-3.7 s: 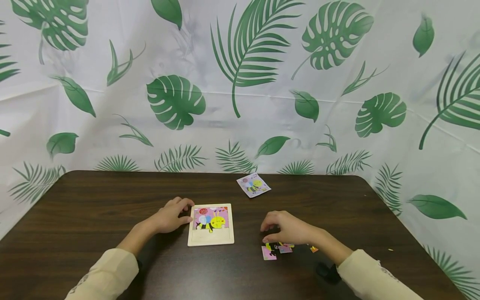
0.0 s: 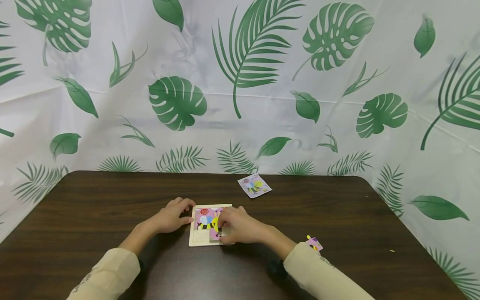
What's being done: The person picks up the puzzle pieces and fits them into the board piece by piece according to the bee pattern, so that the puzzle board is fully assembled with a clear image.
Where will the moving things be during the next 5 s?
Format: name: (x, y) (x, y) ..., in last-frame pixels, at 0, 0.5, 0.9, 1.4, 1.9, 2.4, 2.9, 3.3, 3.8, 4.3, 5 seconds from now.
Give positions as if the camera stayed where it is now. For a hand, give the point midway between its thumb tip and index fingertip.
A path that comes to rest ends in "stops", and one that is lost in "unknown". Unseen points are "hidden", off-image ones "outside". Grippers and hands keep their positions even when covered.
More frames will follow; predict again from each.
pink corner puzzle piece with bee tail: (215, 234) (202, 234) stops
right hand: (222, 236) (210, 235) (206, 236) (205, 236) (204, 235) (203, 235) (203, 235) (203, 235) (212, 229) (236, 227) (286, 238)

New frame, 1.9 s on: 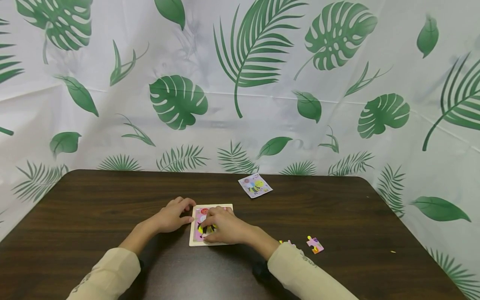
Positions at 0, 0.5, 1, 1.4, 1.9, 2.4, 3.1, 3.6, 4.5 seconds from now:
right hand: (204, 235) (203, 235) (203, 235) (204, 235) (213, 229) (237, 227) (287, 239) (291, 249) (292, 249)

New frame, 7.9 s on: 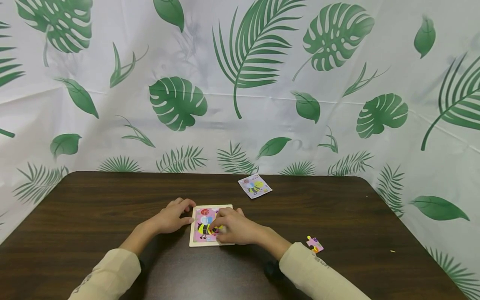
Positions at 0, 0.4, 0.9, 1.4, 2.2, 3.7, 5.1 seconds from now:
right hand: (216, 235) (215, 235) (216, 236) (223, 231) (250, 227) (321, 244) (317, 243)

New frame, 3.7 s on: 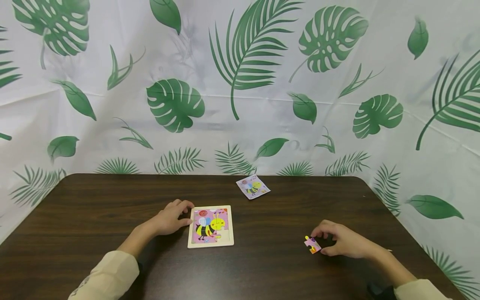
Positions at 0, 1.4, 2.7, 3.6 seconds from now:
pink corner puzzle piece with orange patch and yellow tab: (313, 245) (309, 242) (239, 232) (224, 235)
right hand: (318, 244) (314, 243) (246, 233) (230, 236)

